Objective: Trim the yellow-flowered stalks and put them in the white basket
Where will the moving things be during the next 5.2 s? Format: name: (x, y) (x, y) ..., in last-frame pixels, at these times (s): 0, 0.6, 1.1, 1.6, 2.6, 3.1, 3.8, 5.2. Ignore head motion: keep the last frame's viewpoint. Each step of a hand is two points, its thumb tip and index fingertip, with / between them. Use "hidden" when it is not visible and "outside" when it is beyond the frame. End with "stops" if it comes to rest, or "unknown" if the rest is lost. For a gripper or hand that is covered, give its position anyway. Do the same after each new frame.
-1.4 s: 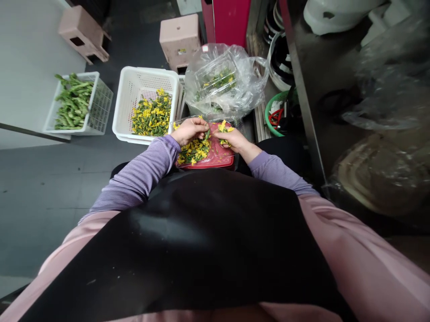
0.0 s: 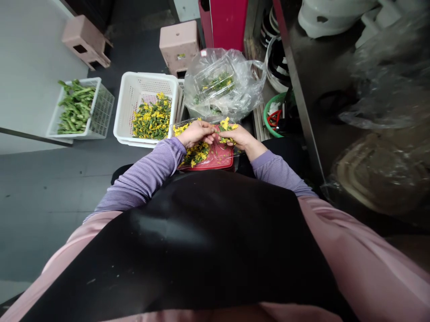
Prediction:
bunch of yellow-flowered stalks: (227, 131) (231, 129) (239, 121) (233, 127) (230, 131) (219, 139) (225, 131) (231, 130)
left hand: (218, 131)/(217, 133) (222, 132)/(223, 132) (205, 149)/(206, 151) (211, 151)/(207, 151) (202, 152)/(203, 150) (204, 151)/(202, 150) (212, 142)/(207, 140) (221, 133)/(222, 130)
right hand: (214, 135)/(218, 131) (220, 133)/(221, 130) (227, 118)/(230, 119) (221, 125)/(223, 124) (219, 132)/(220, 130) (206, 144)/(211, 142) (213, 132)/(216, 129) (219, 132)/(223, 129)

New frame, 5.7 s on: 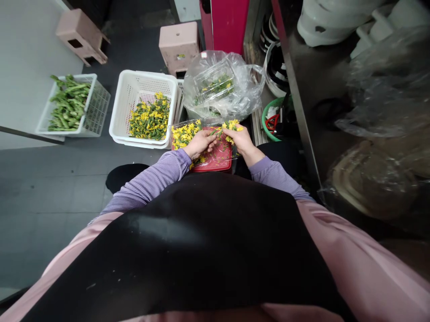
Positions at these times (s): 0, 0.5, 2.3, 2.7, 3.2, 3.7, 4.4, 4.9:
bunch of yellow-flowered stalks: (230, 131) (229, 131) (229, 134) (230, 133) (231, 132) (226, 134) (240, 127) (209, 121)
left hand: (221, 136)/(218, 138) (222, 137)/(221, 138) (221, 141)/(221, 145) (220, 139)/(221, 142) (212, 133)/(218, 132) (217, 132)/(217, 133) (221, 145)/(224, 144) (214, 148)/(220, 148)
right hand: (220, 128)/(225, 127) (219, 127)/(226, 129) (217, 132)/(221, 133) (217, 130)/(220, 133) (219, 134)/(223, 132) (216, 137)/(218, 134) (228, 126)/(231, 127) (197, 123)/(199, 122)

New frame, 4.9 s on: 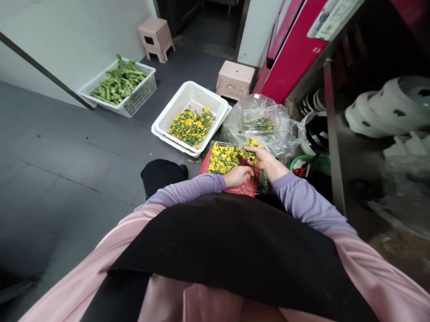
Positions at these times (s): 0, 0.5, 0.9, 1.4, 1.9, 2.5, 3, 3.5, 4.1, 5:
bunch of yellow-flowered stalks: hidden hidden hidden hidden (240, 165) (256, 166) (260, 163) (262, 163) stops
left hand: (247, 175)/(253, 177) (230, 175)/(233, 173) (224, 175)/(227, 178) (227, 179)/(228, 177) (237, 170)/(238, 168) (256, 163)/(249, 165) (252, 163)/(252, 163) (255, 166)/(254, 166) (254, 168)/(255, 174) (256, 166)/(256, 168)

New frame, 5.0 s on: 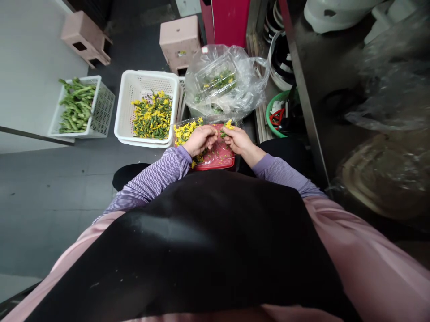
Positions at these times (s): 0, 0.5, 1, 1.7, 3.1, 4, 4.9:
bunch of yellow-flowered stalks: (226, 128) (228, 129) (233, 124) (234, 128) (229, 145) (227, 130) (248, 122)
left hand: (219, 133)/(217, 136) (225, 136)/(223, 139) (224, 139)/(224, 138) (199, 157)/(197, 158) (195, 155)/(194, 152) (219, 136)/(216, 139) (197, 147)/(201, 144)
right hand: (216, 126)/(223, 130) (218, 123)/(225, 130) (223, 117)/(227, 123) (224, 118)/(229, 123) (216, 137)/(225, 138) (217, 125)/(224, 126) (240, 106)/(242, 115)

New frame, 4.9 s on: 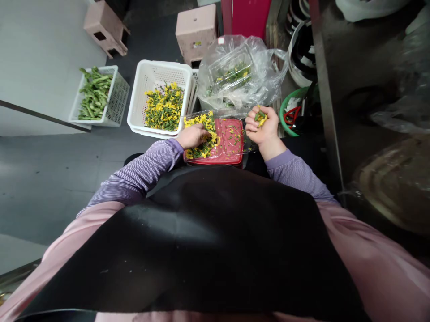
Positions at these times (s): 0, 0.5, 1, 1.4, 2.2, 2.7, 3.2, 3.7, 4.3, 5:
bunch of yellow-flowered stalks: (261, 117) (247, 127) (236, 133) (241, 125) (250, 117) (247, 123) (262, 120) (229, 134) (254, 112) (249, 120)
left hand: (205, 140)/(209, 137) (208, 124)/(205, 124) (226, 124)/(223, 125) (233, 124)/(229, 125) (236, 121)/(236, 122) (239, 128)/(235, 133) (211, 142)/(209, 145) (218, 135)/(217, 136) (240, 124)/(235, 130) (223, 133)/(216, 138)
right hand: (253, 99)/(254, 109) (239, 114)/(245, 120) (220, 125)/(230, 130) (230, 117)/(239, 121) (235, 122)/(241, 120) (234, 130)/(239, 127) (249, 105)/(251, 109) (220, 140)/(225, 135) (238, 113)/(243, 111) (233, 121)/(239, 119)

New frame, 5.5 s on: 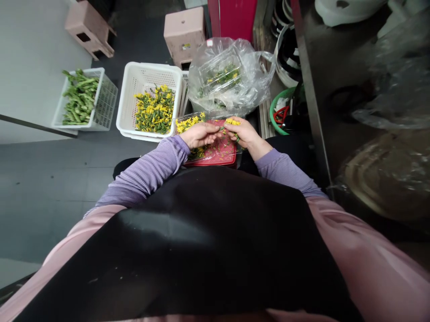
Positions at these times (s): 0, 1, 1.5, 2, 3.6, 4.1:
bunch of yellow-flowered stalks: (232, 127) (243, 124) (239, 127) (239, 127) (221, 137) (222, 134)
left hand: (223, 127)/(223, 131) (198, 148)/(197, 149) (202, 156)/(202, 155) (196, 158)/(201, 157) (213, 129)/(209, 129) (214, 120)/(214, 126)
right hand: (218, 124)/(227, 124) (236, 106)/(241, 114) (229, 112)/(234, 118) (227, 112)/(234, 118) (211, 136)/(215, 134) (216, 127)/(218, 127)

